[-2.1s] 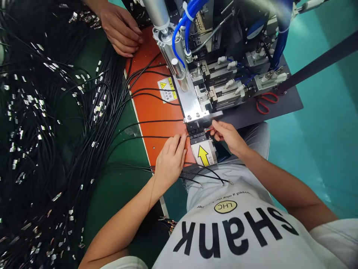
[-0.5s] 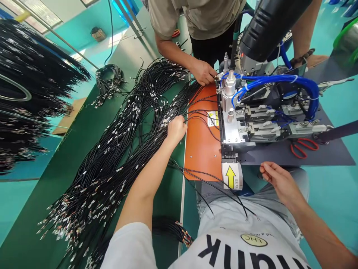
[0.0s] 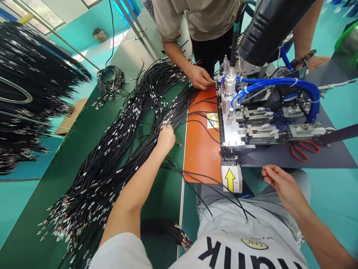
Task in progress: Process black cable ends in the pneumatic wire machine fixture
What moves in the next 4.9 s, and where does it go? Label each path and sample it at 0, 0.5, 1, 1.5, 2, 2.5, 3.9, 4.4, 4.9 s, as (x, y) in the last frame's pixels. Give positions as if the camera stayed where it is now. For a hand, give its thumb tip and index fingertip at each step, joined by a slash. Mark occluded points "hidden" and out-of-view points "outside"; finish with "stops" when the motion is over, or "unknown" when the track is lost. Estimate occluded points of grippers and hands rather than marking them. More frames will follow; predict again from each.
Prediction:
black cable: (185, 123) (186, 120) (192, 118) stops
black cable: hidden hidden (175, 169) (132, 122) (199, 164) (197, 162) (200, 164) (200, 167) (199, 168)
left hand: (170, 135)/(171, 131) (172, 132)/(174, 127) (164, 157)/(166, 159) (147, 132)/(150, 131) (203, 169)/(206, 167) (234, 170)/(235, 170) (239, 167)/(239, 165) stops
right hand: (267, 169)/(264, 169) (260, 168)/(258, 169) (238, 191)/(230, 179) (222, 208)/(213, 194) (243, 177)/(241, 169) (243, 168)/(239, 167) (240, 168)/(241, 169) stops

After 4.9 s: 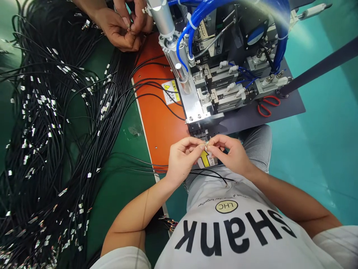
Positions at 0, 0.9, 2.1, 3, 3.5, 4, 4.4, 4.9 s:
black cable: (156, 165) (156, 158) (157, 141) stops
left hand: (206, 145)/(204, 146) (206, 147)/(205, 142) (191, 137)/(199, 131) stops
right hand: (208, 147)/(209, 149) (212, 140)/(212, 143) (207, 127)/(208, 130) (206, 127)/(209, 130) (207, 133)/(209, 135) (207, 128)/(209, 132) (207, 130)/(210, 133) (208, 128)/(208, 130)

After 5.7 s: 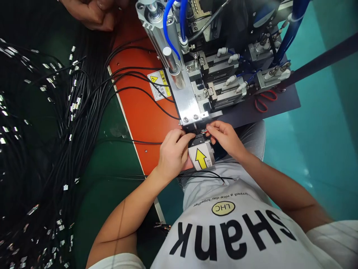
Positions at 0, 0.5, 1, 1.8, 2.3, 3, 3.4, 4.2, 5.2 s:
black cable: (145, 143) (143, 137) (130, 124) (128, 99) stops
black cable: hidden hidden hidden hidden (150, 174) (149, 170) (139, 173) (142, 170) (143, 173)
left hand: (188, 141)/(195, 135) (178, 154)/(185, 139) (178, 143)/(180, 126) (145, 152)/(147, 153) (136, 186)/(145, 177) (213, 177)/(219, 171) (190, 169)/(192, 162) (204, 161)/(207, 152) (206, 155)/(204, 153)
right hand: (206, 126)/(207, 132) (204, 126)/(207, 133) (221, 134)/(219, 137) (241, 146)/(238, 145) (238, 150)/(232, 150) (234, 149)/(225, 148) (209, 161)/(207, 160) (209, 160)/(210, 158) (207, 156)/(209, 160)

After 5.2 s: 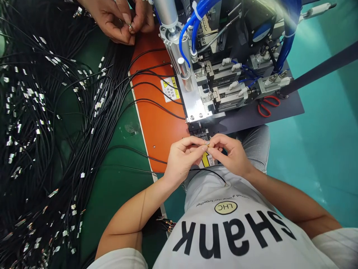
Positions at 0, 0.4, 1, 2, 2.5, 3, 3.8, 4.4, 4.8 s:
black cable: (153, 158) (154, 159) (155, 160) (155, 163) (156, 162) (156, 163) (156, 162) (155, 154) (154, 140)
left hand: (208, 147)/(206, 146) (206, 146)/(204, 147) (206, 145)/(204, 147) (208, 145)/(206, 147) (211, 147)/(208, 148) (209, 146)/(207, 147) (210, 146)/(207, 147) (208, 147)/(208, 145) (195, 138)/(200, 133)
right hand: (209, 150)/(211, 153) (209, 151)/(209, 154) (209, 149)/(209, 154) (214, 146)/(208, 144) (211, 144)/(209, 146) (212, 145)/(211, 145) (212, 146)/(209, 144) (212, 140)/(212, 144) (209, 127)/(210, 131)

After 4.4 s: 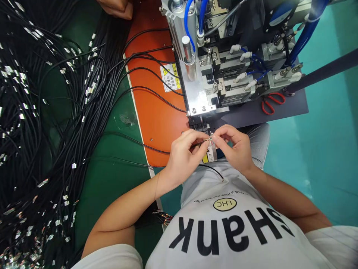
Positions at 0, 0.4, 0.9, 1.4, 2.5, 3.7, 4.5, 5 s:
black cable: (152, 149) (152, 133) (153, 129) (154, 129) (154, 129) (153, 130) (151, 126) (149, 124)
left hand: (210, 144)/(210, 142) (196, 133)/(201, 128) (193, 132)/(203, 127) (193, 133)/(203, 127) (195, 132)/(203, 125) (193, 133)/(201, 127) (188, 137)/(194, 128) (178, 148)/(185, 132)
right hand: (214, 137)/(214, 141) (211, 122)/(212, 126) (210, 121)/(211, 125) (210, 121)/(212, 125) (211, 128)/(213, 130) (211, 121)/(212, 124) (209, 120)/(212, 126) (226, 119)/(219, 126)

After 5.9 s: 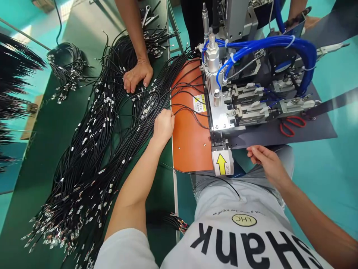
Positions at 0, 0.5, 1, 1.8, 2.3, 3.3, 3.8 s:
black cable: (176, 170) (189, 161) (181, 143) (191, 140) stops
left hand: (171, 116)/(172, 115) (236, 195)/(241, 186) (207, 158)/(209, 157) (226, 152)/(227, 153) (227, 151)/(228, 148) (230, 148)/(229, 150) (229, 150)/(228, 151)
right hand: (254, 148)/(249, 150) (237, 190)/(238, 194) (222, 161)/(222, 152) (230, 150)/(232, 151) (230, 150)/(231, 151) (234, 148)/(235, 150) (232, 153)/(231, 154)

